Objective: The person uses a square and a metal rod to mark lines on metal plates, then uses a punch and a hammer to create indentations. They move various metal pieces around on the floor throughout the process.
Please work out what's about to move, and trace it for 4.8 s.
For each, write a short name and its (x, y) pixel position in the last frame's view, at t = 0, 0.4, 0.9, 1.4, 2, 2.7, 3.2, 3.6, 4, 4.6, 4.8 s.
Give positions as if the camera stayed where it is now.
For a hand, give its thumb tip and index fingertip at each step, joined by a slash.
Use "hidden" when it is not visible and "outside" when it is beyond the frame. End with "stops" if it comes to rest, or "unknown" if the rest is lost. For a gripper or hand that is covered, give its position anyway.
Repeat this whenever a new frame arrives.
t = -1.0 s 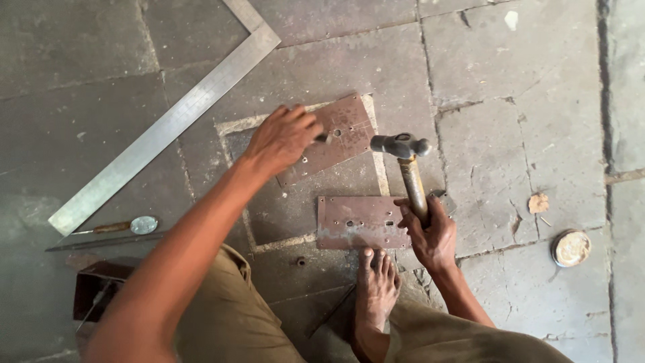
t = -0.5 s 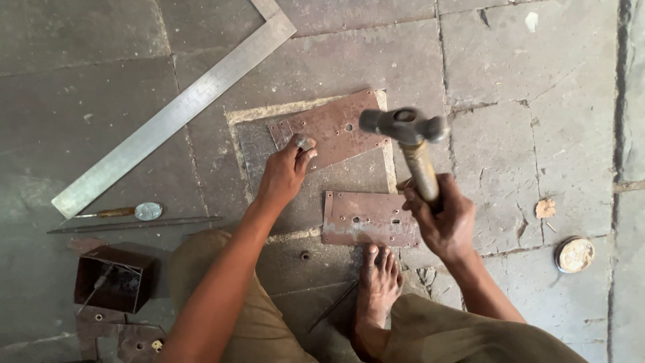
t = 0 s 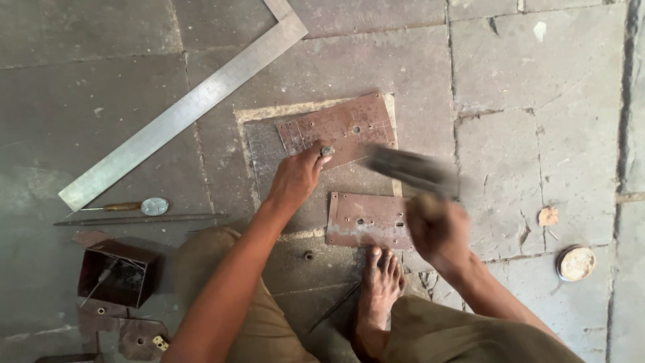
ball-peen hammer with wooden handle: (423, 190) (394, 145) (354, 136) (429, 141) (402, 132) (480, 167) (434, 140) (401, 146) (379, 148) (346, 143) (343, 146)
steel punch: (326, 152) (289, 117) (310, 119) (345, 121) (342, 113) (374, 117) (348, 191) (349, 213) stops
left hand: (322, 155)/(324, 145) (306, 123)/(306, 121) (316, 125)/(308, 110) (344, 134)/(334, 117) (344, 125)/(339, 115) (363, 125)/(363, 111) (354, 168)/(347, 153) (351, 171)/(329, 101) (322, 181)/(284, 116) (324, 184)/(295, 118) (324, 183)/(296, 118)
right hand: (411, 203)/(415, 197) (398, 185)/(413, 185) (380, 167)/(393, 161) (421, 174)/(436, 172) (410, 174)/(424, 177) (453, 175)/(467, 170) (434, 185)/(444, 183) (406, 181)/(418, 179) (391, 180)/(404, 182) (365, 166)/(376, 169) (364, 167)/(376, 171)

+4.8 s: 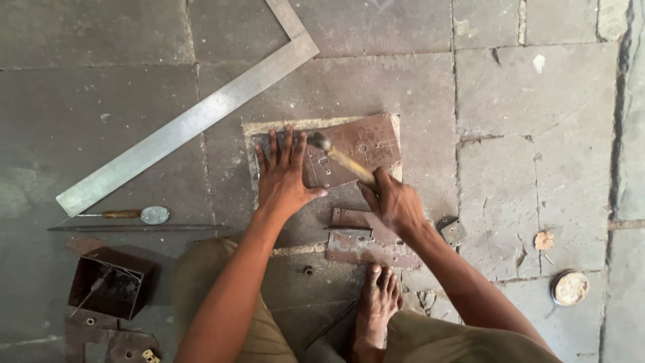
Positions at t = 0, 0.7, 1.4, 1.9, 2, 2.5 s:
ball-peen hammer with wooden handle: (347, 162) (363, 185) (414, 175) (370, 175) (360, 174) (390, 174)
rusty metal plate with holes: (342, 153) (343, 155) (351, 164) (351, 154) stops
left hand: (326, 198)/(301, 133) (325, 195)/(299, 134) (325, 189)/(305, 169) (321, 185)/(298, 125) (316, 189)/(298, 122) (317, 185)/(307, 127)
right hand: (366, 184)/(377, 188) (379, 210)/(391, 213) (413, 205)/(421, 214) (383, 205)/(392, 190) (375, 201)/(381, 188) (396, 210)/(399, 212)

